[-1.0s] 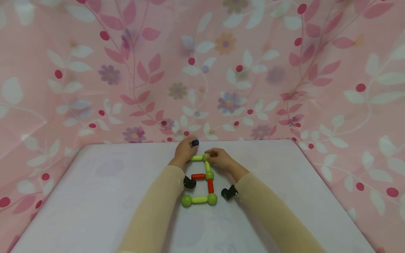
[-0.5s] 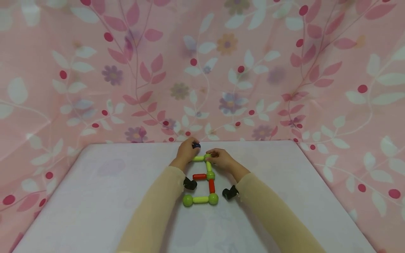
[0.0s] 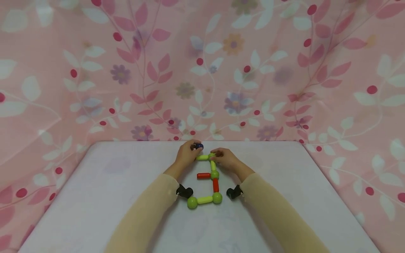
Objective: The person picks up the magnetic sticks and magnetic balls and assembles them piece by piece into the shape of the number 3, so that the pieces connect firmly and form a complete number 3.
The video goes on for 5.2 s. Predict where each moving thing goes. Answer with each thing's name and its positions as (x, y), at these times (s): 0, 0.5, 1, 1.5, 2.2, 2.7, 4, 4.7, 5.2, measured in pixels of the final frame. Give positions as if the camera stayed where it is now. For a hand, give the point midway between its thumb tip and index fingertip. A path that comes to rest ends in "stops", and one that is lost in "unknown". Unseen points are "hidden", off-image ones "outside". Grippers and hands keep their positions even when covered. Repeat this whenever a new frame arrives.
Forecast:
dark blue magnetic ball: (199, 146) (201, 153) (200, 163) (194, 170) (192, 176) stops
left hand: (200, 146) (203, 153) (202, 163) (195, 172) (193, 176) (194, 177) (193, 174) (188, 184) (191, 199)
right hand: (209, 156) (209, 156) (209, 156) (209, 156) (209, 156) (209, 156) (209, 155) (220, 164) (222, 181)

